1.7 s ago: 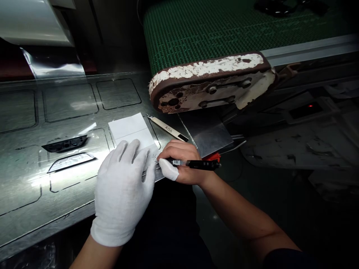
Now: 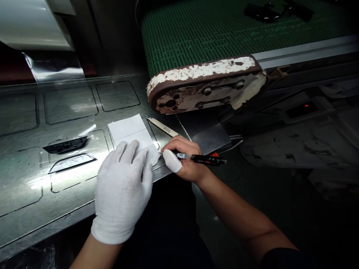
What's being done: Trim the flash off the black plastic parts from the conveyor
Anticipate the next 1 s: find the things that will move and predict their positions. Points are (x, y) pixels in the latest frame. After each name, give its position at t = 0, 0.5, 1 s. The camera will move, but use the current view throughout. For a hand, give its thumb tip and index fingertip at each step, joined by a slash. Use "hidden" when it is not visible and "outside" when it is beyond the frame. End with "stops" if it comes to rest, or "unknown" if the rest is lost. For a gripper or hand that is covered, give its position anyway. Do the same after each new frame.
white paper slip: (132, 137) (131, 137) (132, 168)
black pen: (194, 158) (173, 165) (210, 170)
left hand: (149, 162)/(149, 155) (150, 162)/(152, 154) (129, 190)/(131, 159)
right hand: (163, 154)/(162, 155) (164, 165)/(155, 154) (164, 166)/(171, 137)

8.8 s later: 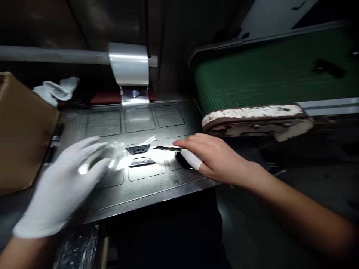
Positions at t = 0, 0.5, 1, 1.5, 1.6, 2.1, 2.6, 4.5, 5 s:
beige utility knife: (175, 149) (138, 149) (180, 146) (193, 169) (204, 164) (197, 148) (211, 150) stops
black plastic part: (142, 162) (142, 162) (142, 162) (140, 171) (137, 178) (130, 189) (140, 183) hidden hidden
right hand: (194, 158)/(171, 147) (150, 151)/(136, 152) (199, 147)/(179, 143) (205, 181)/(192, 165) (217, 178)/(203, 159) (209, 167)/(194, 148) (136, 173)/(125, 167) (159, 200)/(159, 197) (165, 198)/(164, 194)

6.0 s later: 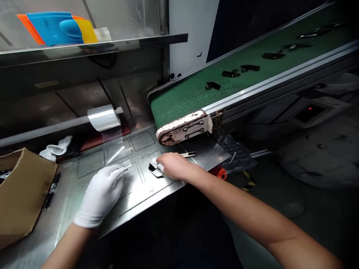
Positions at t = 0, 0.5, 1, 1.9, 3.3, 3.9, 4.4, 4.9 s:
beige utility knife: (185, 155) (185, 155) (185, 155) (185, 155) (185, 155) (185, 155) (185, 155) (176, 165)
black plastic part: (155, 170) (142, 194) (136, 238) (129, 247) (97, 250) hidden hidden (118, 258)
left hand: (122, 178)/(128, 170) (120, 225)/(126, 208) (127, 242)/(138, 221) (111, 252)/(137, 239) (74, 252)/(92, 236) unknown
right hand: (167, 167)/(158, 164) (147, 186)/(150, 188) (139, 226)/(146, 221) (143, 236)/(133, 236) unknown

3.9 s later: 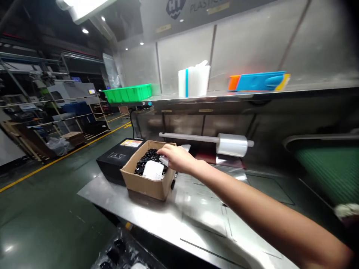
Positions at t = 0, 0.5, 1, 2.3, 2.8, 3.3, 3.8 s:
right hand: (167, 161)/(159, 156) outside/(302, 251) outside outside outside outside outside

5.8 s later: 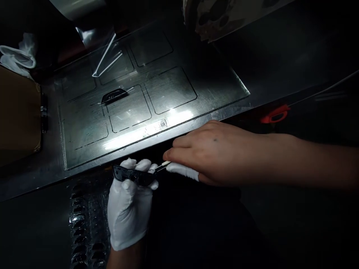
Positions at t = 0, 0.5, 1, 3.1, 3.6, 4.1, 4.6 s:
beige utility knife: (167, 164) (167, 167) (156, 172) (199, 87) stops
black plastic part: (134, 176) (135, 176) (121, 183) hidden hidden hidden (126, 177)
orange air blow gun: (274, 114) (274, 114) (274, 114) hidden hidden (256, 117) (297, 102)
left hand: (128, 176)/(131, 161) (131, 177)/(132, 163) (124, 183)/(119, 169) unknown
right hand: (188, 161)/(172, 163) (184, 162)/(173, 164) (176, 168)/(162, 167) unknown

